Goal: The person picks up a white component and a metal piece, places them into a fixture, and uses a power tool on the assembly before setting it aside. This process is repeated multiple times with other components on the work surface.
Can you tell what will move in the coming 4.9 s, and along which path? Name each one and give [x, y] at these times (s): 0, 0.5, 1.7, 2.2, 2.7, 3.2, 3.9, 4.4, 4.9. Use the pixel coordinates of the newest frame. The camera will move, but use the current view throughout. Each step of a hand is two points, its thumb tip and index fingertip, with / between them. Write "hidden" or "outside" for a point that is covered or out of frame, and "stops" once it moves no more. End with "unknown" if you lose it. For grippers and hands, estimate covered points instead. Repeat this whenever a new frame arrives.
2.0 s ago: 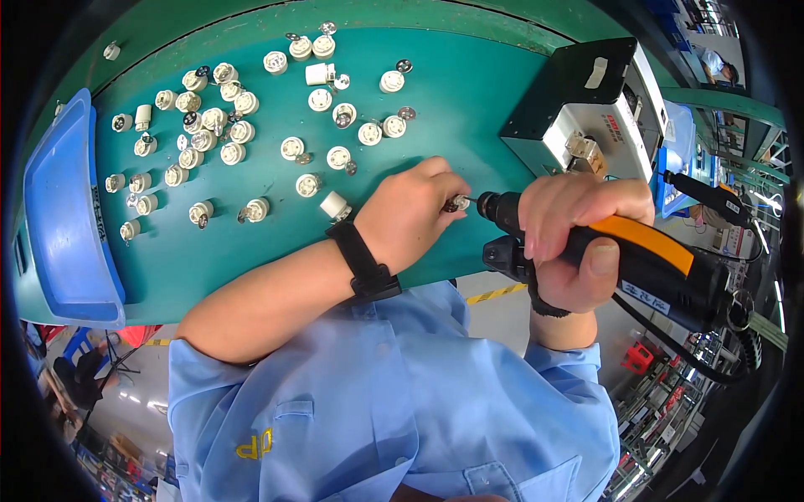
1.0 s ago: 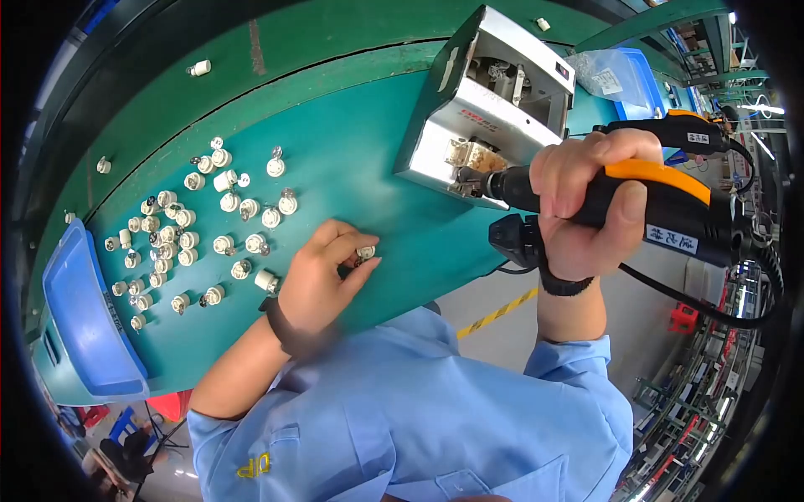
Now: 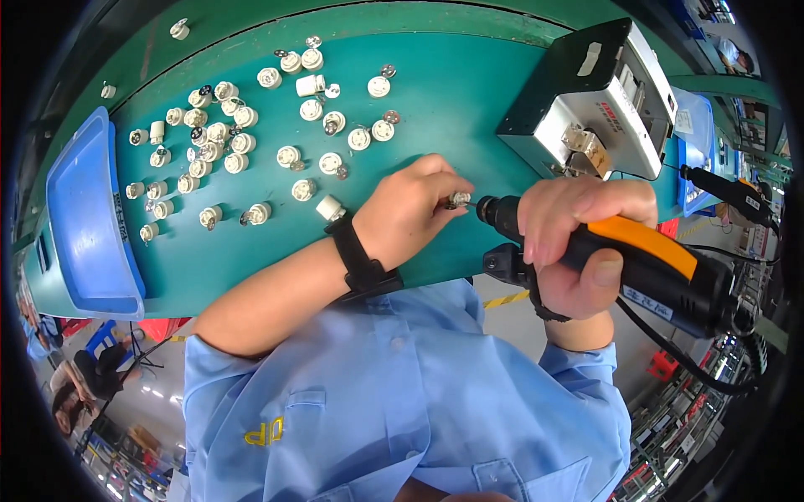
black and orange electric screwdriver: [618, 255] [599, 261] [720, 276] [718, 241] [694, 186] [630, 245] [680, 274] [717, 238] [670, 248]
white ceramic socket with metal bracket: [460, 198] [467, 197] [571, 6] stops
white ceramic socket with metal bracket: [180, 29] [180, 29] [302, 2] [462, 198] [471, 196] [458, 197] [463, 199] [482, 200] [471, 200]
left hand: [456, 211]/[469, 191] [459, 209]/[468, 190] [298, 32]/[304, 13] [440, 214]/[446, 189] [446, 211]/[455, 191] [455, 213]/[461, 191] [460, 213]/[461, 196] [453, 213]/[463, 193] [453, 208]/[465, 189]
right hand: [630, 272]/[593, 198] [583, 283]/[565, 206] [747, 315]/[750, 254] [735, 246]/[716, 193] [730, 164]/[695, 132] [617, 263]/[610, 179] [720, 339]/[715, 252] [736, 241]/[716, 189] [721, 260]/[682, 201]

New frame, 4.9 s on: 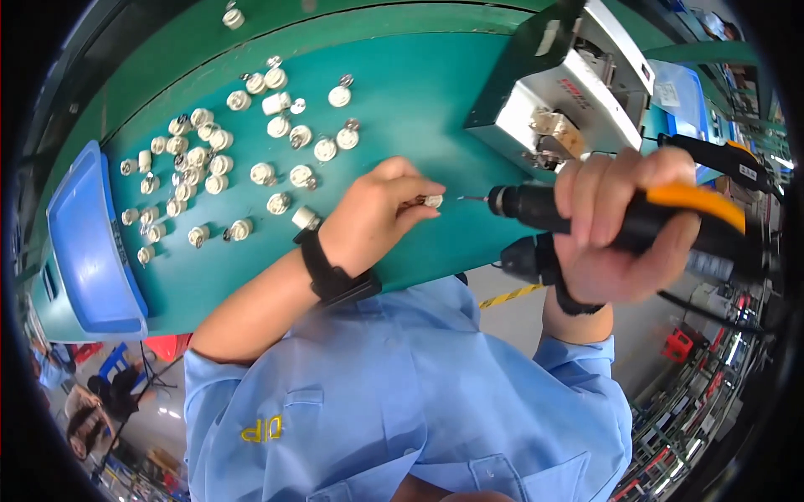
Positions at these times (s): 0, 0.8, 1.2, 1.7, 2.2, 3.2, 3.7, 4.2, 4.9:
black and orange electric screwdriver: [641, 226] [531, 253] [686, 256] [711, 223] [703, 184] [551, 228] [707, 258] [697, 188] [595, 246]
white ceramic socket with metal bracket: [432, 201] [456, 198] [313, 7] outside stops
white ceramic socket with metal bracket: [232, 16] hidden hidden hidden [423, 200] [429, 196] [435, 203] [426, 204] [441, 197]
left hand: [426, 210]/[436, 190] [428, 211]/[441, 193] [278, 21]/[280, 2] [329, 16]/[339, 4] [413, 213]/[426, 192] [427, 208]/[435, 188] [427, 214]/[433, 199] [415, 213]/[428, 195] [433, 208]/[443, 191]
right hand: [704, 232]/[647, 172] [511, 287]/[503, 203] [736, 304]/[728, 232] [756, 258]/[736, 175] [729, 195]/[688, 140] [528, 230]/[511, 166] [757, 315]/[749, 228] [724, 177]/[686, 130] [571, 273]/[568, 184]

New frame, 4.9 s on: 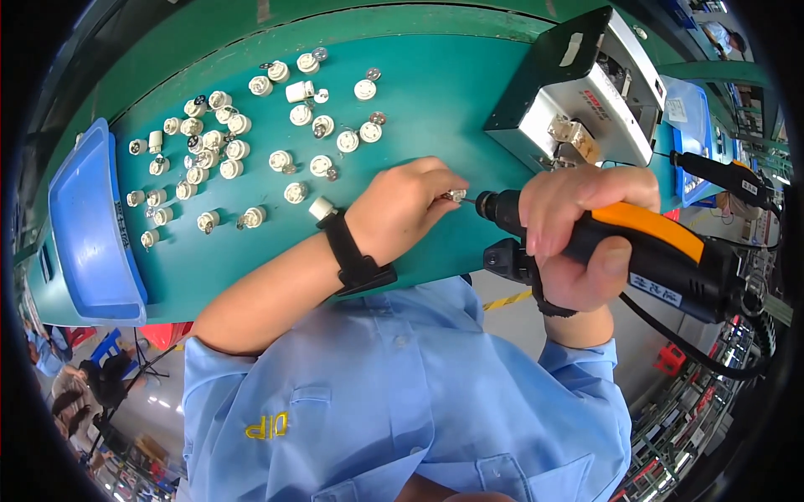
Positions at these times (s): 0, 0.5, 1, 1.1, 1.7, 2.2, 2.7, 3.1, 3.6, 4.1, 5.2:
black and orange electric screwdriver: [621, 243] [583, 231] [680, 249] [686, 254] [719, 240] [717, 211] [645, 238] [596, 240] [602, 233] [706, 216] [585, 263]
white ceramic socket with metal bracket: [456, 195] [462, 191] [317, 1] outside stops
white ceramic socket with metal bracket: hidden hidden outside outside [362, 79] [434, 201] [447, 195] [446, 197] [447, 197] [437, 203] [455, 203]
left hand: [451, 204]/[462, 188] [452, 205]/[462, 189] outside outside [371, 100]/[378, 81] [439, 217]/[448, 195] [449, 209]/[458, 189] [444, 209]/[458, 190] [448, 211]/[454, 193] [446, 214]/[448, 199] [445, 213]/[465, 197]
right hand: [600, 267]/[597, 186] [566, 236]/[544, 170] [719, 282]/[708, 224] [720, 276]/[706, 222] [751, 268]/[736, 203] [733, 209]/[698, 162] [690, 253]/[649, 186] [569, 262]/[569, 187] [622, 272]/[589, 181] [738, 225]/[712, 167] [577, 283]/[554, 205]

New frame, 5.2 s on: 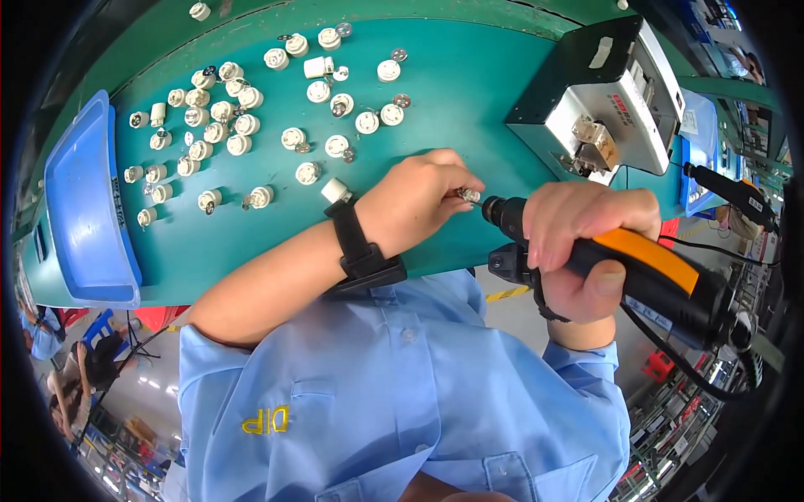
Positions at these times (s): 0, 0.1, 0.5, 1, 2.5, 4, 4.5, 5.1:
black and orange electric screwdriver: [621, 266] [609, 268] [691, 278] [721, 265] [636, 231] [695, 195] [641, 235] [692, 274]
white ceramic socket with metal bracket: [469, 195] [472, 195] [485, 160] outside stops
white ceramic socket with metal bracket: [200, 11] [200, 11] [200, 11] outside [470, 182] [493, 183] [476, 183] [464, 152]
left hand: [460, 204]/[481, 189] [460, 203]/[482, 188] [464, 160]/[468, 138] [238, 4]/outside [463, 202]/[471, 178] [457, 194]/[470, 177] [464, 197]/[477, 177] [467, 150]/[469, 135]
right hand: [617, 286]/[590, 206] [598, 285]/[580, 205] [740, 350]/[746, 284] [752, 311]/[755, 248] [638, 237]/[597, 169] [737, 175]/[708, 141] [631, 244]/[613, 174] [736, 350]/[743, 269]

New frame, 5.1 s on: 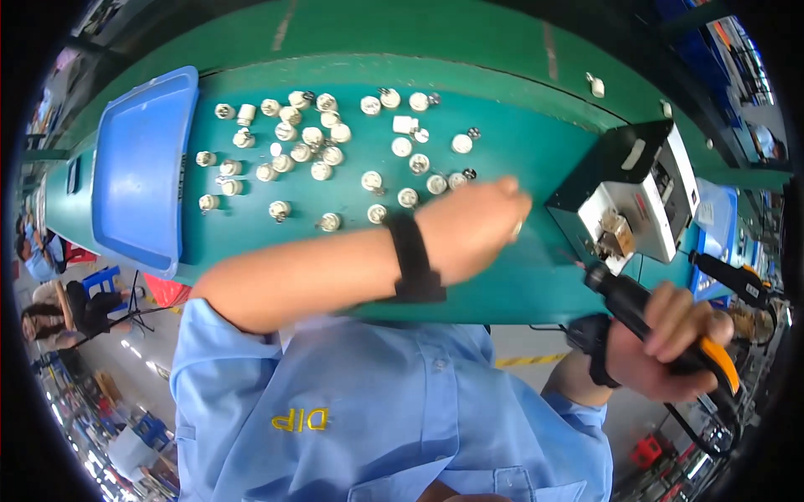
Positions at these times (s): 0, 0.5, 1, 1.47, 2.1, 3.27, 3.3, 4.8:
black and orange electric screwdriver: [672, 336] [698, 317] [691, 308] [690, 320] [700, 321] [650, 347] [649, 347] [696, 330]
white ceramic socket with metal bracket: [516, 228] [515, 56] [515, 56] [515, 56] [515, 56] hidden hidden hidden
white ceramic socket with metal bracket: [418, 102] [425, 99] hidden hidden [516, 252] hidden hidden [516, 266]
white ceramic socket with metal bracket: [462, 143] [462, 143] [469, 128] [462, 126] [438, 149] stops
left hand: [509, 222]/[513, 209] [405, 111]/[425, 91] [465, 124]/[477, 111] [448, 121]/[452, 100] [487, 263]/[503, 244] [483, 275]/[510, 256] [483, 276]/[508, 258] [495, 274]/[498, 262]
right hand: [707, 398]/[715, 332] [732, 346]/[730, 293] [721, 326]/[717, 280] [720, 357]/[722, 304] [730, 340]/[723, 283] [682, 404]/[684, 322] [683, 405]/[686, 324] [722, 366]/[724, 309]

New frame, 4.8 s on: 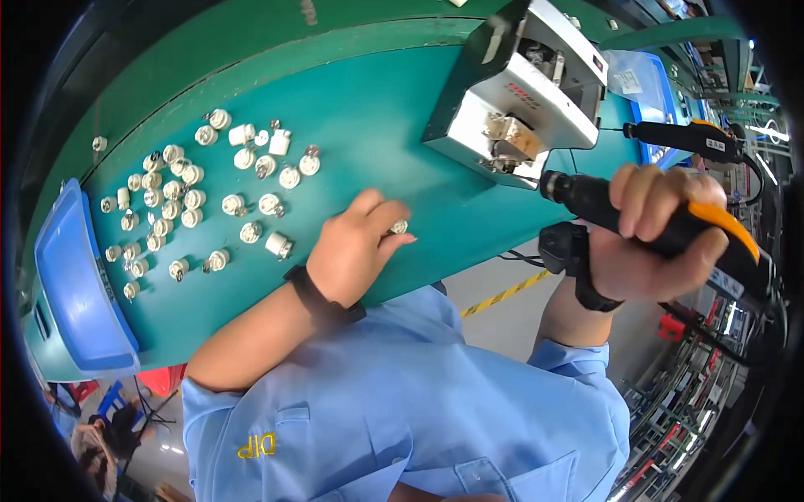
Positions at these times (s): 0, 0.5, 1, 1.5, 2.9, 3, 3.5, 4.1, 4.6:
black and orange electric screwdriver: [666, 226] [654, 159] [570, 251] [514, 271] [665, 188] [663, 172] [577, 231] [504, 226] [672, 214]
white ceramic socket with metal bracket: [398, 227] [420, 219] [401, 225] [386, 224] outside outside hidden hidden hidden
white ceramic socket with metal bracket: [99, 143] [99, 143] [99, 143] [99, 143] [395, 210] [410, 214] [394, 211] [383, 213] [395, 211]
left hand: [405, 238]/[400, 224] [392, 234]/[403, 218] [405, 230]/[411, 214] [406, 231]/[410, 216] [399, 226]/[410, 209] [399, 227]/[409, 211] [402, 225]/[405, 203] [405, 225]/[406, 204] [400, 225]/[398, 205]
right hand: [722, 265]/[697, 187] [694, 142]/[649, 102] [613, 278]/[573, 204] [508, 311]/[484, 227] [692, 192]/[654, 135] [691, 158]/[646, 114] [634, 255]/[571, 172] [476, 226]/[458, 171] [734, 264]/[707, 181]

